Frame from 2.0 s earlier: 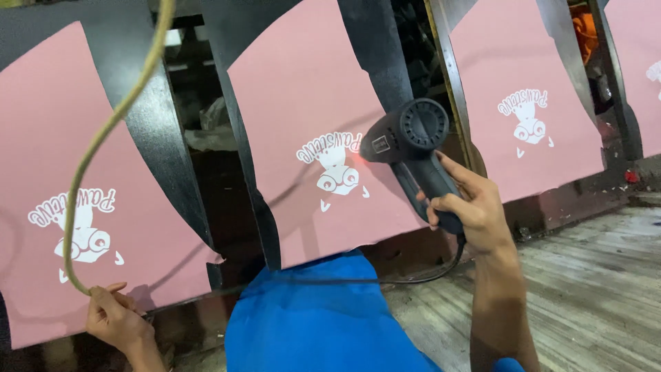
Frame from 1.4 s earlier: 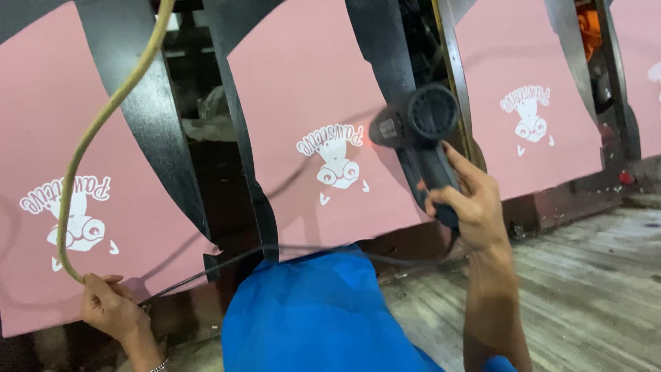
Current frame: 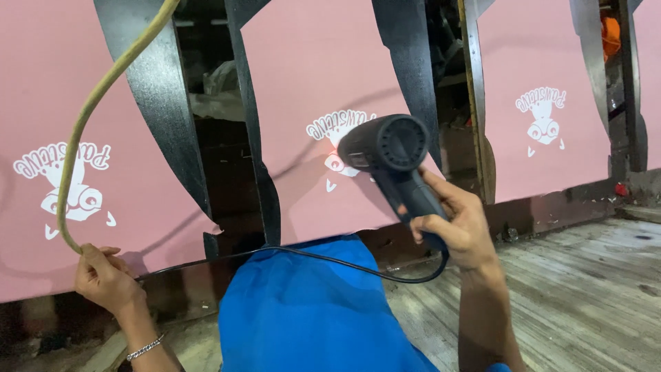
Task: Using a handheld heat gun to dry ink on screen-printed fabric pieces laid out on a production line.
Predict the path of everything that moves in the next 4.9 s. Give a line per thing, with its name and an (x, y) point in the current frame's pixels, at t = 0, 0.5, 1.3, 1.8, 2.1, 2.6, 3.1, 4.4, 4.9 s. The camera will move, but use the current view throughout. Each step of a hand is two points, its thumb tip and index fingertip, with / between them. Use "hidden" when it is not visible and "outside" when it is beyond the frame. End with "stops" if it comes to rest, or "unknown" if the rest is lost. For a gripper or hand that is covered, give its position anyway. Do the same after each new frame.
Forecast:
black heat gun: (395, 161) (408, 170) (402, 183) (379, 182) (395, 188) (411, 169) (420, 194) (438, 182) (453, 190)
yellow power cable: (92, 102) (94, 109) (89, 114) (92, 117) (90, 130) (127, 149) (340, 154) (268, 178) (255, 182)
left hand: (83, 246)/(117, 253) (85, 246)/(119, 252) (85, 246)/(120, 252) (87, 245)/(121, 252) (90, 249)/(122, 252) (134, 263)/(165, 267) (216, 324)/(235, 320) (200, 330)/(227, 338) (200, 319)/(225, 326)
right hand: (415, 221)/(412, 163) (426, 231)/(426, 168) (431, 242)/(427, 180) (412, 241)/(396, 183) (431, 246)/(423, 183) (437, 229)/(431, 167) (460, 251)/(444, 191) (478, 242)/(464, 179) (477, 255)/(469, 188)

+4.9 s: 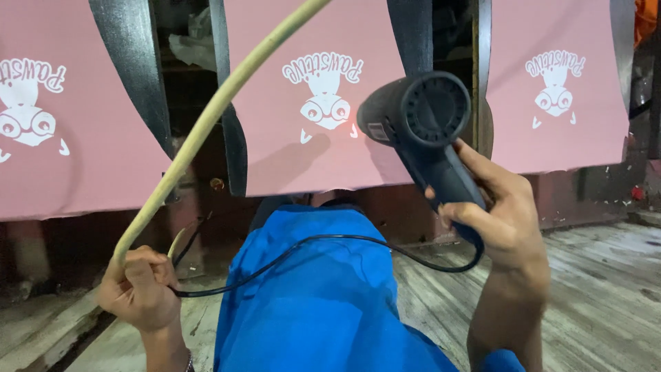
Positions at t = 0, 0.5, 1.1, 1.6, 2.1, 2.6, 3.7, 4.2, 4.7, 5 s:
black heat gun: (426, 132) (429, 153) (420, 151) (355, 139) (341, 150) (347, 152) (285, 135) (296, 75) (260, 66) (259, 75)
yellow power cable: (211, 114) (165, 107) (153, 120) (179, 121) (157, 132) (152, 136) (213, 40) (309, 113) (188, 50) (228, 56)
left hand: (134, 251)/(164, 264) (119, 246)/(149, 257) (119, 254)/(148, 261) (117, 262)/(149, 268) (106, 271)/(138, 275) (109, 275)/(140, 282) outside/(16, 278) (12, 270)/(29, 258) (1, 235)/(17, 226) (24, 225)/(44, 219)
right hand: (444, 209)/(445, 133) (454, 227)/(454, 156) (451, 226)/(456, 155) (397, 211)/(386, 138) (392, 215)/(371, 146) (396, 221)/(377, 149) (327, 210)/(309, 163) (337, 143)/(317, 91) (299, 134)/(278, 75) (297, 140)/(281, 87)

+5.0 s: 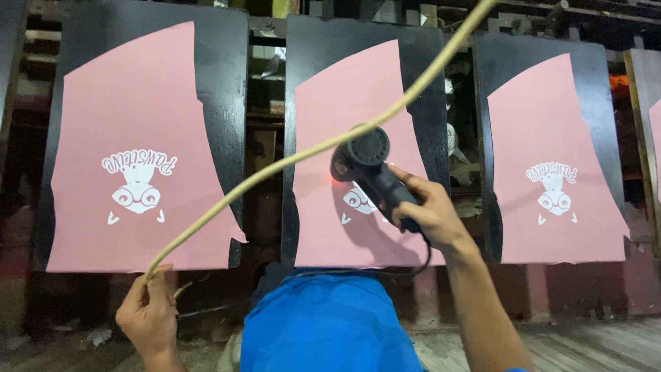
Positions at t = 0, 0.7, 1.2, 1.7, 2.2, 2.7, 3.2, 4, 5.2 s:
black heat gun: (368, 167) (380, 163) (399, 157) (406, 164) (430, 161) (438, 172) (451, 168) (408, 176) (417, 210)
yellow power cable: (325, 146) (297, 143) (316, 153) (313, 140) (316, 131) (285, 130) (290, 140) (284, 138) (272, 136)
left hand: (156, 269)/(167, 265) (151, 262)/(164, 261) (150, 262)/(163, 261) (161, 262)/(176, 260) (186, 238)/(200, 241) (187, 229)/(197, 251) (184, 231)/(195, 255) (182, 227)/(198, 257) (189, 226)/(199, 254)
right hand: (397, 218)/(378, 175) (401, 216)/(394, 165) (410, 211)/(402, 171) (429, 216)/(422, 163) (446, 214)/(446, 162) (458, 221)/(457, 173) (459, 224)/(464, 171) (423, 230)/(422, 180) (444, 270)/(438, 218)

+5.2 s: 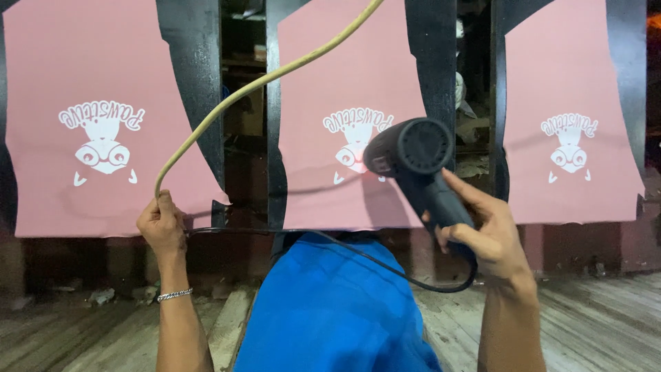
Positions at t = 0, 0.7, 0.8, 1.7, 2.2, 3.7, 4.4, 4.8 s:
black heat gun: (415, 166) (409, 174) (392, 175) (398, 180) (379, 205) (432, 184) (443, 197) (441, 198)
yellow power cable: (252, 86) (258, 87) (258, 87) (256, 95) (255, 94) (251, 89) (241, 88) (235, 88)
right hand: (443, 233)/(439, 175) (438, 237)/(432, 177) (423, 237)/(415, 177) (429, 243)/(420, 180) (416, 273)/(401, 207) (456, 251)/(452, 190) (473, 267)/(469, 205) (466, 268)/(466, 203)

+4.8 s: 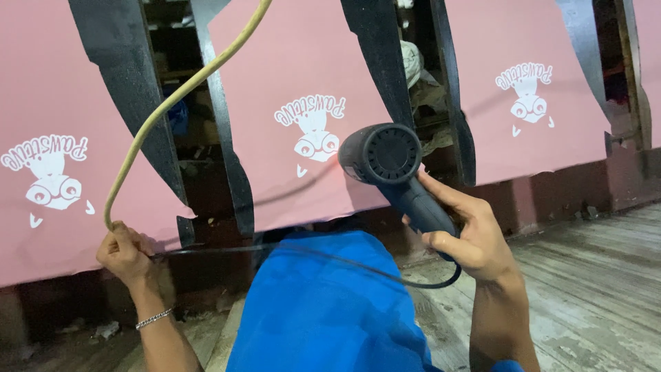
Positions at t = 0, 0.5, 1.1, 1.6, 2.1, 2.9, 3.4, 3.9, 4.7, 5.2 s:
black heat gun: (390, 170) (403, 179) (363, 101) (256, 129) (263, 110) (244, 117) (244, 102) (235, 117) (263, 97) (280, 103)
yellow power cable: (176, 97) (177, 98) (265, 102) (175, 112) outside (178, 97) (105, 97) (137, 97) (149, 95) (117, 89)
left hand: (118, 223)/(139, 245) (119, 221)/(140, 245) (57, 279)/(91, 281) (18, 300)/(69, 305) (9, 289)/(59, 302) (100, 237)/(119, 262) (79, 246)/(115, 264) (94, 241)/(119, 264) (88, 246)/(111, 264) (82, 246)/(108, 264)
right hand: (425, 236)/(416, 170) (441, 246)/(430, 181) (385, 169)/(388, 104) (297, 185)/(281, 121) (292, 170)/(286, 101) (272, 177)/(266, 117) (271, 166)/(264, 102) (264, 173)/(259, 108) (279, 156)/(291, 91) (297, 162)/(306, 102)

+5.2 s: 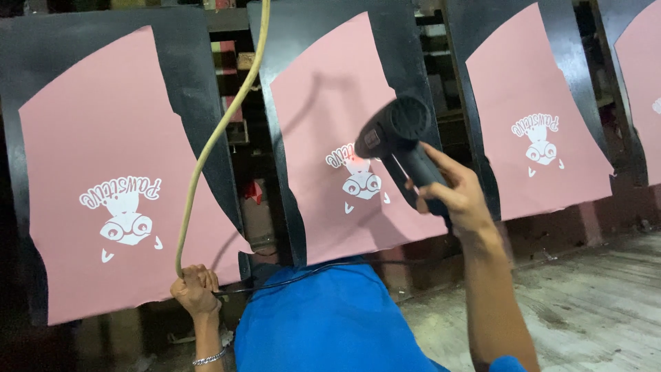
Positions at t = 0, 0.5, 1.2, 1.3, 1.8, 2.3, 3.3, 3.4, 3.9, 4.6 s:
black heat gun: (401, 143) (424, 138) (441, 157) (435, 155) (437, 155) (410, 163) (416, 186) (412, 193) (413, 182) (397, 191)
yellow power cable: (221, 127) (232, 126) (223, 128) (225, 130) (216, 132) (223, 140) (216, 143) (216, 144) (211, 149) (211, 151)
right hand: (421, 192)/(418, 142) (435, 190)/(436, 139) (458, 210)/(458, 157) (452, 205)/(452, 155) (449, 208)/(452, 156) (427, 216)/(427, 163) (438, 242)/(436, 191) (433, 249)/(430, 199) (430, 240)/(429, 187) (419, 246)/(416, 197)

